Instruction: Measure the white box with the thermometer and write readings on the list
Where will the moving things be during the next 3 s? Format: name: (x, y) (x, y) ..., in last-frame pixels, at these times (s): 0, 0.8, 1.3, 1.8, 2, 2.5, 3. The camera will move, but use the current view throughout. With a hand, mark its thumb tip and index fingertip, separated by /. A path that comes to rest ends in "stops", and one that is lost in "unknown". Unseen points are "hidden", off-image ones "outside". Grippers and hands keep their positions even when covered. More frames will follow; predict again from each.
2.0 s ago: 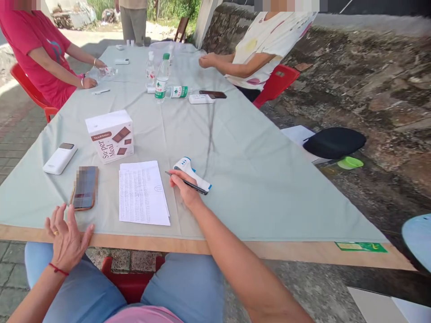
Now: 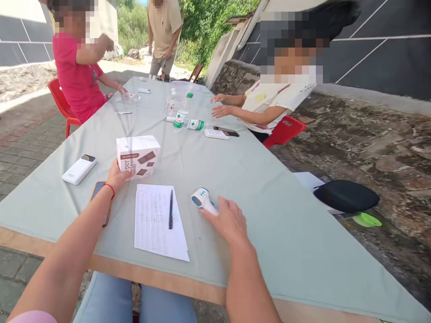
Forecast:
white Super Meal box: (139, 157) (148, 213) (148, 211) (147, 212) (147, 210) (146, 208) (144, 200)
white and blue infrared thermometer: (205, 203) (169, 240) (166, 234) (164, 234) (164, 233) (200, 262) outside
left hand: (136, 171)/(121, 157) (134, 223)/(133, 209) (138, 223)/(134, 210) (138, 223)/(134, 209) (137, 222)/(134, 209) (134, 217)/(132, 204) (134, 211)/(131, 199)
right hand: (203, 207)/(211, 198) (161, 241)/(159, 247) (158, 239)/(155, 234) (156, 238)/(151, 238) (155, 237)/(151, 238) (185, 266)/(183, 269) outside

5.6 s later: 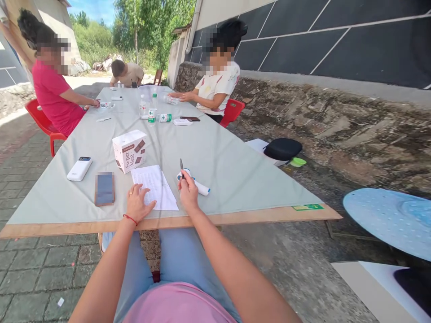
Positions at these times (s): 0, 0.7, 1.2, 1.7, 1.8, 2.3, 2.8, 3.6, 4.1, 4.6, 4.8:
black pen: (182, 170) (185, 180) (180, 172) (181, 172) (180, 172) (175, 174) stops
right hand: (184, 179)/(178, 169) (179, 175)/(174, 174) (170, 171)/(168, 174) (168, 175)/(167, 175) (168, 175)/(167, 176) (163, 177)/(163, 179) stops

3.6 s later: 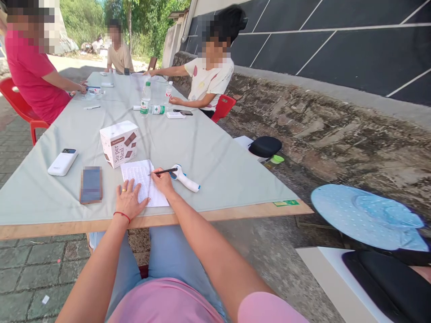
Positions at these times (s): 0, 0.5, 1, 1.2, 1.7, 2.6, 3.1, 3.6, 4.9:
white Super Meal box: (119, 144) (119, 144) (119, 144) (119, 144) (119, 144) (119, 144) (120, 144) hidden (131, 162)
white and blue infrared thermometer: (185, 179) (185, 179) (185, 179) (185, 179) (185, 179) (185, 179) (185, 179) (181, 174) (143, 186)
black pen: (163, 171) (164, 171) (164, 172) (163, 171) (165, 172) (164, 171) (153, 184) stops
right hand: (153, 174)/(152, 175) (153, 175)/(152, 176) (153, 175)/(153, 176) (153, 174)/(153, 176) (154, 174)/(154, 175) (155, 174)/(153, 175) (163, 177)/(155, 170) (176, 179)/(178, 177) (136, 190)/(135, 197)

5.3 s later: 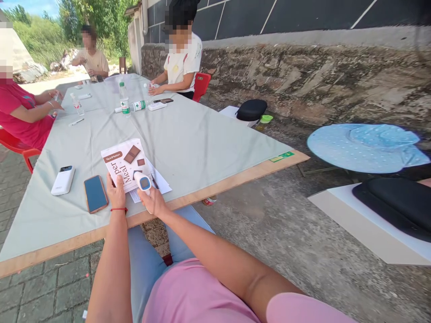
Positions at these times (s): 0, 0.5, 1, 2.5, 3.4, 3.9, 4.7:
white Super Meal box: (125, 164) (125, 163) hidden (109, 146) stops
white and blue infrared thermometer: (143, 183) (164, 166) (180, 157) (185, 163) stops
black pen: (154, 180) (154, 180) (154, 180) (159, 161) stops
left hand: (119, 175)/(115, 170) (119, 177)/(105, 175) unknown
right hand: (138, 190)/(141, 196) (165, 176)/(164, 168) (170, 166)/(169, 160) (149, 169)/(149, 169) stops

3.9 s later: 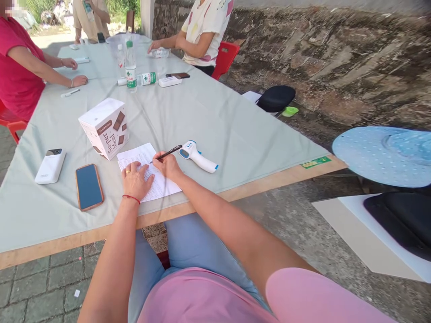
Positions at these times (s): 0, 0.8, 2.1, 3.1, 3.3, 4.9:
white Super Meal box: (105, 128) (105, 128) (107, 130) (124, 141) hidden (110, 139)
white and blue infrared thermometer: (199, 157) (199, 157) (183, 146) (143, 165) (142, 167) (152, 169)
black pen: (167, 153) (169, 153) (165, 164) (165, 164) (165, 164) hidden
left hand: (152, 175)/(149, 168) (152, 176)/(149, 167) (99, 143)/(102, 143) (123, 157)/(112, 149) unknown
right hand: (154, 161)/(154, 161) (155, 160)/(155, 161) (179, 153)/(181, 151) (138, 175)/(140, 181) (138, 175)/(139, 182) (147, 178)/(150, 185)

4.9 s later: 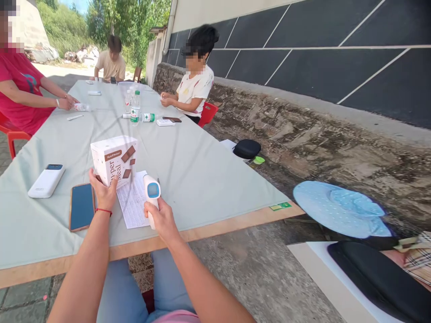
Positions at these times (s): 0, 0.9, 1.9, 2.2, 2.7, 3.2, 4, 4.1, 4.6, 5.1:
white and blue infrared thermometer: (152, 195) (161, 194) (192, 189) stops
black pen: hidden hidden (161, 195) (179, 170) (165, 183) stops
left hand: (117, 176)/(92, 167) (116, 183)/(115, 178) (137, 197)/(136, 192) (140, 200)/(140, 194) (142, 203)/(143, 195) stops
right hand: (146, 203)/(148, 210) (152, 202)/(153, 209) (163, 188)/(159, 191) (169, 178)/(169, 177) (151, 188)/(152, 188) stops

